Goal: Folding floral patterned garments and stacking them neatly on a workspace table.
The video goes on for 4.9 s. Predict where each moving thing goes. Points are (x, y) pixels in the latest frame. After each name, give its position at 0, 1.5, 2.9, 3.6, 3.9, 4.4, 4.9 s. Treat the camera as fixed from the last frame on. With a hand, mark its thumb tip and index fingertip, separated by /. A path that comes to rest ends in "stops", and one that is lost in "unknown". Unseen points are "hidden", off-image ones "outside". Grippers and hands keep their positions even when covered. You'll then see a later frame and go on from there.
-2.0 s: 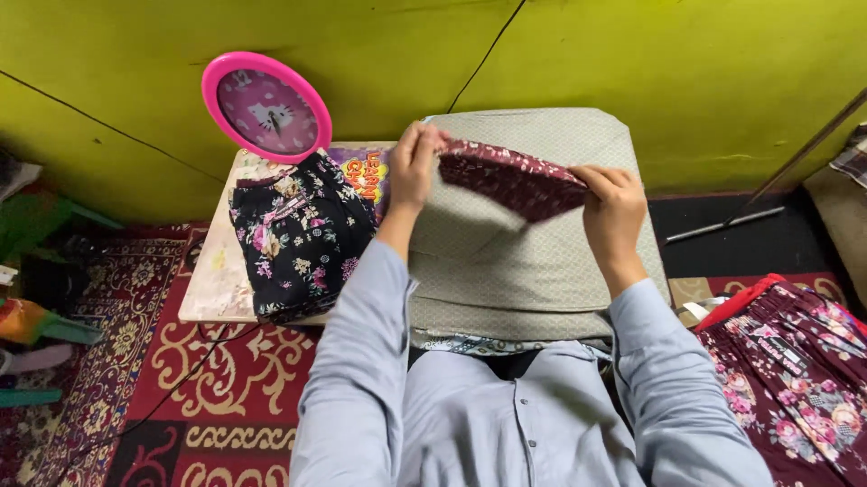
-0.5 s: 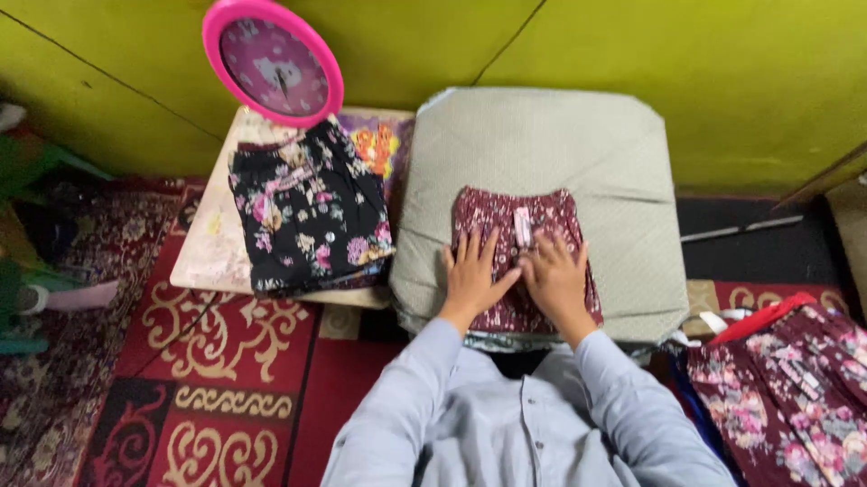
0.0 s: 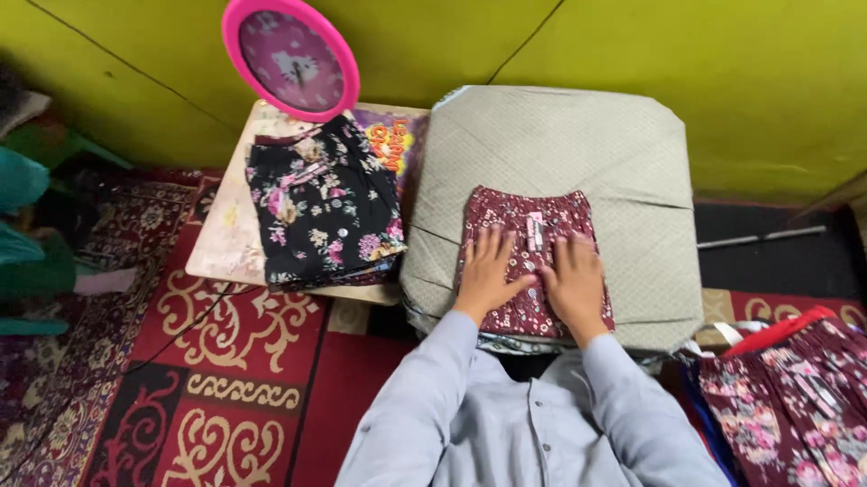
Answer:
maroon shorts with small floral print: (532, 261) (314, 180) (333, 195) stops
maroon shorts with large pink roses: (793, 406) (793, 406) (748, 319) (524, 284) (531, 282) (525, 280) (560, 185)
left hand: (530, 280)/(506, 235) (358, 235)/(311, 191) (626, 271)/(642, 244) (435, 289)/(415, 276) (446, 282)/(429, 280) (422, 274)/(416, 276) (449, 159)/(441, 169)
right hand: (544, 269)/(562, 240) (382, 235)/(384, 197) (757, 324)/(747, 319) (623, 297)/(632, 285) (627, 291)/(636, 289) (625, 288)/(631, 288) (706, 162)/(711, 162)

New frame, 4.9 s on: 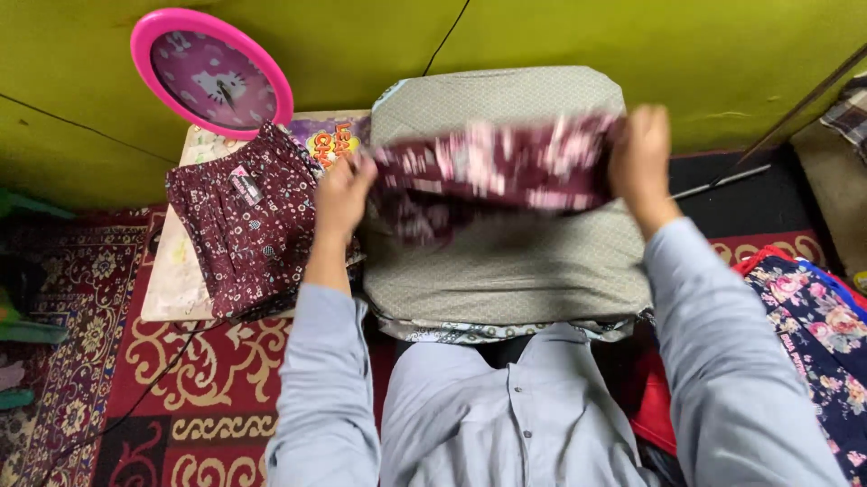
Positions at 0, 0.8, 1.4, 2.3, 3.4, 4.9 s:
maroon shorts with large pink roses: (490, 176) (476, 206) (477, 234) (476, 230) (478, 225) (481, 297)
left hand: (373, 168)/(368, 179) (399, 271)/(388, 284) (447, 282)/(433, 250) (483, 314)/(454, 254) (488, 317)/(488, 308) (468, 285)/(442, 232)
right hand: (628, 129)/(632, 129) (622, 264)/(626, 258) (587, 226)/(588, 217) (528, 281)/(546, 237) (566, 242)/(565, 233) (493, 270)/(491, 228)

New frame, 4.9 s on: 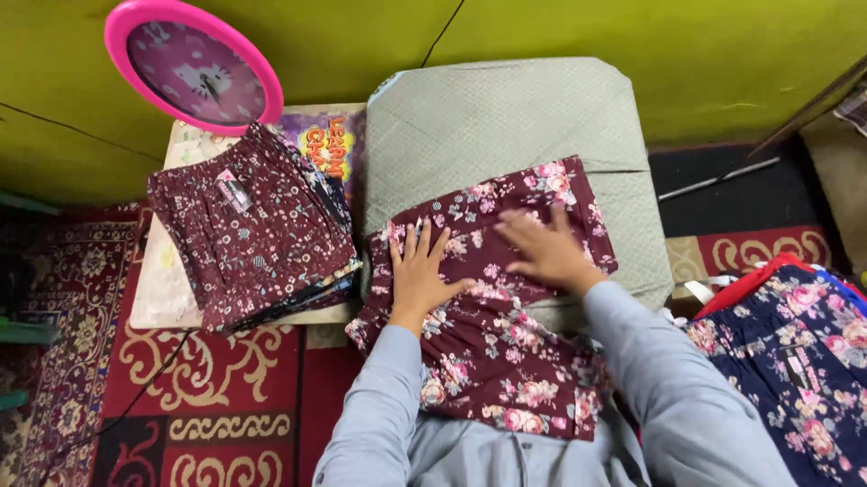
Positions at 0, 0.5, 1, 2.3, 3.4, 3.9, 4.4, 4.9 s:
maroon shorts with large pink roses: (488, 298) (492, 291) (498, 300) (524, 150) (493, 221) (493, 220) (492, 224) (491, 291)
left hand: (475, 288)/(447, 232) (476, 286)/(447, 231) (467, 272)/(447, 227) (406, 226)/(423, 209) (490, 302)/(466, 253) (493, 310)/(471, 254) (489, 311)/(494, 309) (457, 288)/(456, 269)
right hand: (500, 270)/(498, 226) (465, 252)/(478, 204) (556, 175)/(560, 174) (679, 175)/(675, 166) (566, 267)/(594, 229) (546, 228)/(558, 195) (583, 225)/(585, 214) (580, 226)/(600, 223)

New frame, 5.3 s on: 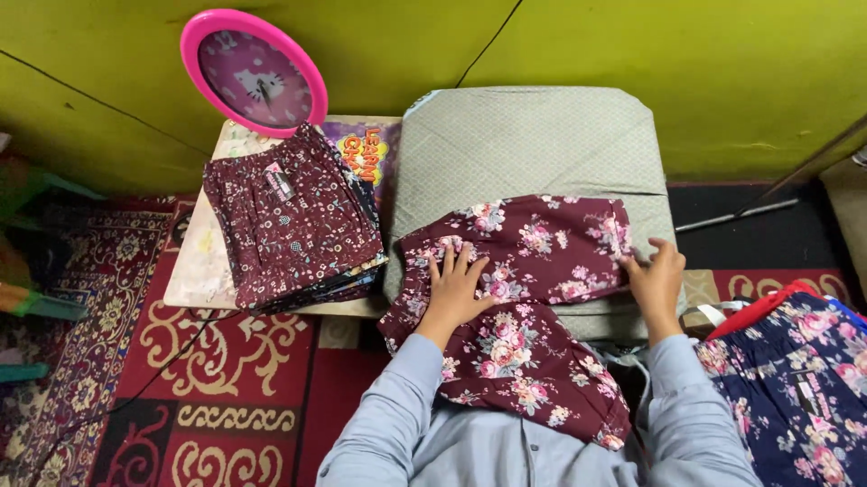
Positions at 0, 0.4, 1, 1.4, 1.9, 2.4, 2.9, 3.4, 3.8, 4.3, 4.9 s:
maroon shorts with large pink roses: (512, 302) (516, 307) (512, 309) (512, 311) (514, 342) (523, 229) (520, 205) (520, 244) stops
left hand: (497, 302)/(486, 260) (497, 296)/(479, 241) (505, 299)/(479, 240) (498, 290)/(475, 240) (430, 287)/(426, 265) (403, 212)/(401, 198) (452, 280)/(462, 265) (476, 306)/(470, 285) (511, 322)/(495, 271) (517, 345)/(512, 329) (520, 332)/(511, 325)
right hand: (622, 256)/(651, 238) (490, 290)/(491, 248) (503, 271)/(506, 231) (582, 218)/(583, 208) (561, 358)/(582, 325) (629, 227)/(625, 205) (658, 283)/(657, 270) (612, 312)/(620, 298) (589, 305)/(602, 276) (649, 317)/(662, 304) (645, 319)/(649, 307)

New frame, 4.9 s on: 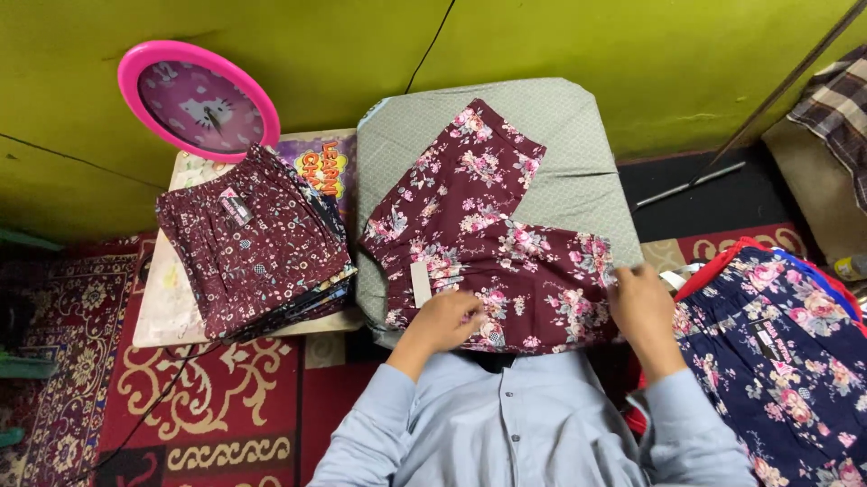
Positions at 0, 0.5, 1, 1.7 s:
maroon shorts with large pink roses: (481, 233) (481, 235) (484, 237) (489, 309)
left hand: (486, 318)/(478, 314) (496, 311)/(470, 257) (493, 350)/(488, 288) (422, 338)/(435, 321)
right hand: (606, 288)/(609, 277) (544, 269)/(562, 234) (526, 260)/(540, 225) (563, 292)/(567, 283)

